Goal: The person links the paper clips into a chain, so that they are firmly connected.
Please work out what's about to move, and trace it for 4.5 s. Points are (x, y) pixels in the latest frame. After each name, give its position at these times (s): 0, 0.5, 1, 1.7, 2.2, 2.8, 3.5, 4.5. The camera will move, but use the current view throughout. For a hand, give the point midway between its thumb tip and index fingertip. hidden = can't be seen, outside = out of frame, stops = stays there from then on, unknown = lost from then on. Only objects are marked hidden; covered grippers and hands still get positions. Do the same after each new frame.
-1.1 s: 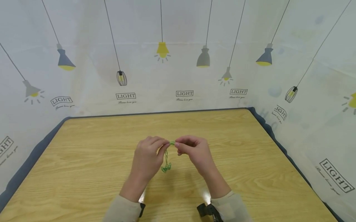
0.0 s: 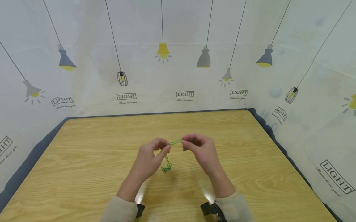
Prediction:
green paper clip chain: (167, 158) (168, 150) (169, 152) (182, 167) (184, 166) (185, 167) (180, 159) (178, 170)
left hand: (171, 145) (170, 148) (170, 152) (172, 157) (172, 164) (169, 164) (174, 148) (171, 144)
right hand: (182, 139) (186, 136) (188, 139) (189, 144) (190, 146) (191, 146) (192, 139) (187, 140)

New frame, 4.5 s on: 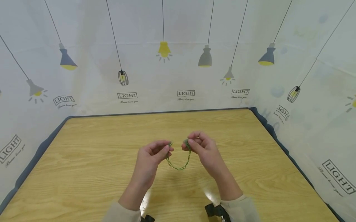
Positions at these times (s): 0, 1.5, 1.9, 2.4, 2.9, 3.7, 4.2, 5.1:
green paper clip chain: (179, 169) (172, 166) (176, 168) (174, 170) (175, 169) (172, 168) (176, 166) (176, 171)
left hand: (171, 143) (173, 144) (173, 144) (174, 146) (174, 145) (170, 141) (169, 142) (173, 153)
right hand: (188, 139) (183, 143) (182, 142) (182, 144) (180, 144) (182, 143) (180, 147) (181, 154)

